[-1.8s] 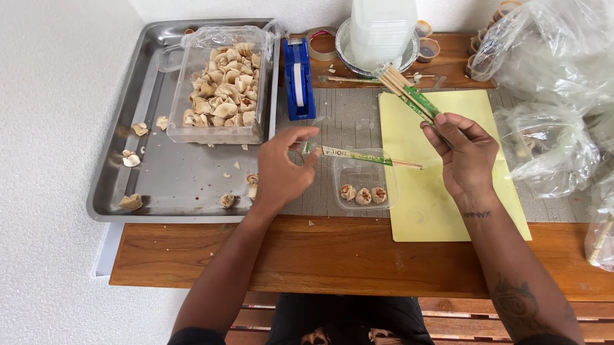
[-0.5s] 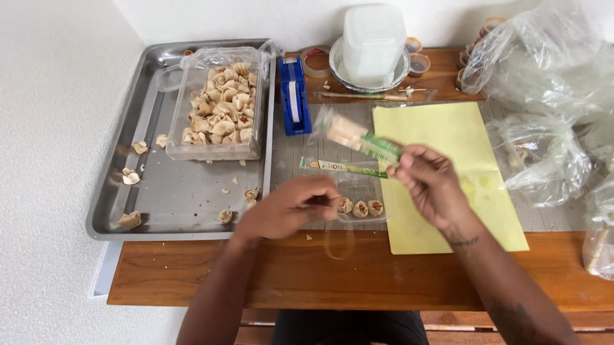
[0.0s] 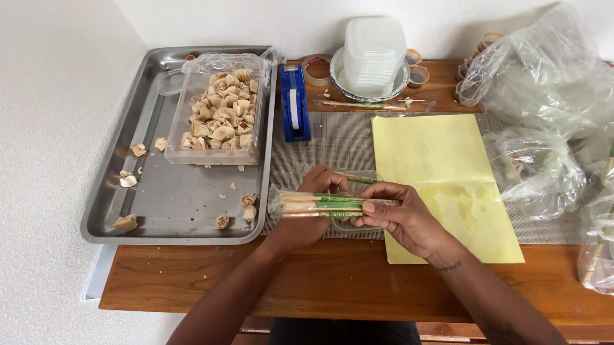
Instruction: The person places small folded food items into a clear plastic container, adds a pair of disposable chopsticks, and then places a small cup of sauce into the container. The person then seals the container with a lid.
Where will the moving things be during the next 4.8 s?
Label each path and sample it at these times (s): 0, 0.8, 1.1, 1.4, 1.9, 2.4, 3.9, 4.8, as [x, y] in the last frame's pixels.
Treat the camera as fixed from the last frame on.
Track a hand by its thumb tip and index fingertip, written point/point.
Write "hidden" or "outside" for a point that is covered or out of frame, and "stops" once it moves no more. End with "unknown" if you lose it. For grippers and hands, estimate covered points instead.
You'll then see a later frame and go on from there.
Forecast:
bundle of wrapped chopsticks: [334, 205] [292, 178] [309, 185] [320, 199] [286, 169] [304, 164] [355, 187] [351, 194]
rubber band: hidden hidden [393, 186] [396, 184] [409, 189] [404, 197] [412, 181] [391, 189]
left hand: [354, 205]/[344, 195] [301, 165]/[299, 147] [325, 196]/[337, 165] [338, 189]/[355, 179] [317, 161]/[316, 181] [328, 154]/[320, 172] [350, 199]/[348, 182] [373, 208]/[372, 174]
right hand: [365, 207]/[361, 199] [387, 181]/[377, 167] [404, 188]/[391, 168] [402, 178]/[400, 162] [407, 175]/[395, 190] [396, 182]/[386, 195] [406, 176]/[401, 175] [373, 185]/[374, 183]

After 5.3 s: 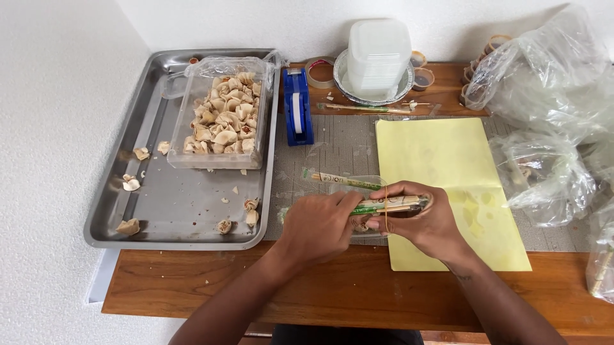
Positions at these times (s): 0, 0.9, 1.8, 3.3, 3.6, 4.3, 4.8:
bundle of wrapped chopsticks: [359, 207] [335, 170] [330, 185] [327, 182] [304, 175] [347, 198] [345, 204]
rubber band: [386, 210] [391, 174] [341, 229] [361, 190] [350, 179] [359, 191] [366, 202]
left hand: [355, 217]/[356, 202] [338, 175]/[339, 196] [340, 170]/[334, 199] [312, 167]/[316, 198] [300, 147]/[299, 188] [364, 204]/[334, 209] [368, 212]/[336, 205]
right hand: [367, 223]/[371, 195] [442, 207]/[442, 177] [354, 285]/[343, 283] [402, 224]/[381, 218] [435, 236]/[424, 244] [413, 212]/[377, 174] [389, 199]/[388, 179]

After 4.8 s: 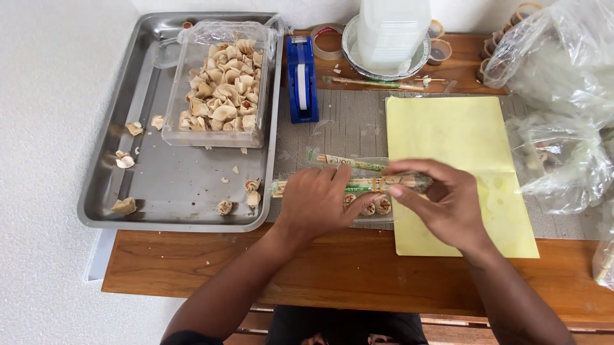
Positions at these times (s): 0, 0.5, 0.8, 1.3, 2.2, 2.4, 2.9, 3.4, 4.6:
bundle of wrapped chopsticks: [351, 186] [349, 194] [366, 178] [372, 172] [373, 87] stops
single wrapped pair of chopsticks: [363, 164] [363, 164] [363, 164] [363, 164] [363, 164] [363, 164] [363, 164] [396, 119] [364, 127]
rubber band: [375, 184] [378, 181] [380, 179] [391, 172] hidden hidden hidden hidden hidden
small clear plastic container: [367, 195] [367, 195] [367, 195] [367, 195] [367, 195] [367, 195] [367, 195] [367, 195] [368, 157]
small folded dumpling: [351, 201] [351, 201] [351, 201] [351, 201] [351, 201] [351, 201] [351, 201] [351, 201] [354, 157]
left hand: [377, 195]/[342, 186] [376, 204]/[395, 177] [351, 189]/[368, 181] [353, 183]/[358, 169] [334, 159]/[338, 132] [373, 198]/[378, 165] [323, 163]/[304, 128] [317, 156]/[291, 127] [358, 172]/[350, 145]
right hand: [400, 181]/[400, 160] [382, 197]/[386, 180] [413, 171]/[406, 167] [431, 167]/[426, 162] [444, 119]/[444, 109] [434, 141]/[428, 137] [405, 177]/[406, 145] [435, 142]/[429, 136] [402, 163]/[411, 140]

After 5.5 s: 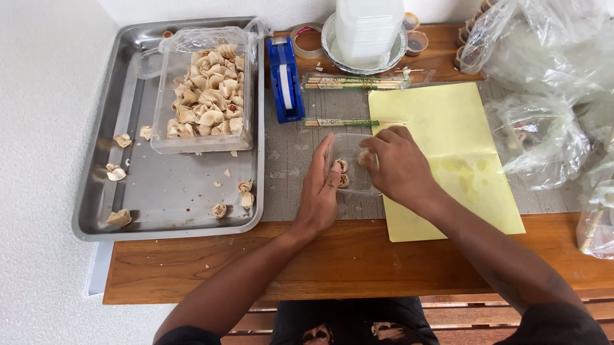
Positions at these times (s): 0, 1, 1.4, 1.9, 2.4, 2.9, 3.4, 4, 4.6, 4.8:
small folded dumpling: [365, 157] [343, 162] stops
small lidded sauce cup: outside outside outside outside outside outside outside [464, 1] stops
stack of sauce cups: [471, 28] [471, 28] [471, 28] [471, 28] [471, 28] [478, 23] [469, 23] [450, 26] stops
small lidded sauce cup: [466, 58] [466, 58] [466, 58] [466, 58] [466, 58] [466, 58] [466, 58] [466, 58] [426, 62] [420, 65]
large clear plastic bag: [539, 46] [539, 46] [539, 46] [539, 46] [571, 36] [571, 22] [566, 23] [575, 18] [548, 36] [548, 36]
left hand: [337, 163]/[330, 130] [328, 162]/[320, 131] [324, 155]/[319, 131] [325, 146]/[320, 131] [324, 150]/[319, 129] stops
right hand: [372, 161]/[363, 146] [375, 139]/[366, 130] [427, 20]/[426, 14] outside outside outside outside outside [479, 26]/[469, 13] outside

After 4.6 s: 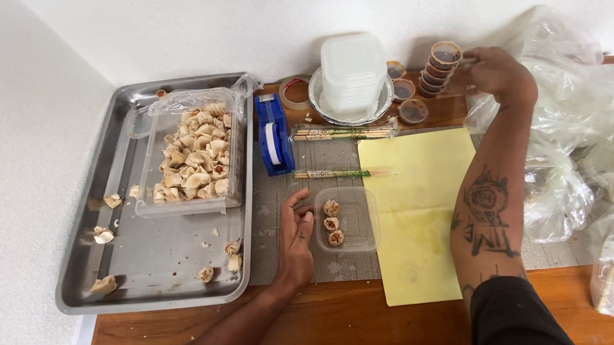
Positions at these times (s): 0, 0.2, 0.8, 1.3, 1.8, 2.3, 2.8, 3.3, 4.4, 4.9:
small lidded sauce cup: [445, 54] [445, 54] [421, 36] [353, 191] [300, 216] [305, 218] [305, 223] [304, 220] [314, 217] [301, 214]
left hand: [308, 216]/[307, 193] [308, 215]/[308, 193] [308, 219]/[308, 194] [315, 226]/[323, 204] [281, 208]/[305, 200] [288, 210]/[310, 210] [291, 210]/[314, 213] [289, 211]/[310, 212] [311, 213]/[310, 206] [291, 208]/[300, 210]
right hand: [462, 77]/[452, 63] [450, 42]/[456, 22] [407, 59]/outside [348, 222]/[352, 157] [311, 222]/[301, 208] [316, 214]/[311, 210] [320, 215]/[311, 215] [315, 215]/[309, 210] [321, 205]/[319, 201] [313, 247]/[306, 250]

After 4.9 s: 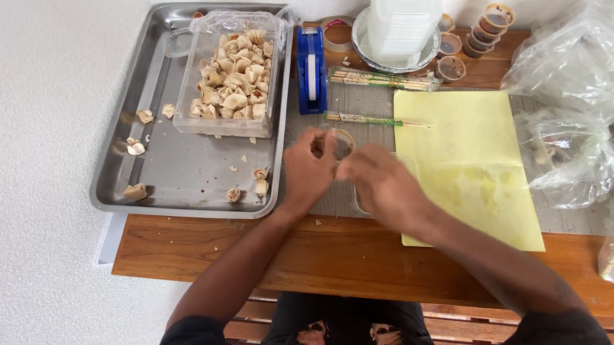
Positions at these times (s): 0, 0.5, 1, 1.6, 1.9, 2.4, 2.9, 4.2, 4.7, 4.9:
left hand: [330, 136]/[336, 141] [333, 134]/[334, 133] [334, 139]/[332, 128] [339, 139]/[330, 122] [345, 125]/[341, 101] [343, 121]/[327, 89] [340, 121]/[322, 87] [335, 128]/[319, 94] [333, 130]/[320, 94] [338, 129]/[318, 82]
right hand: [349, 172]/[341, 174] [326, 265]/[328, 256] [326, 243]/[328, 245] [352, 264]/[325, 268] [335, 158]/[344, 174] [306, 35]/[312, 50] [310, 33]/[308, 25] [315, 26]/[322, 29] [308, 24]/[313, 24] [308, 28]/[313, 30]

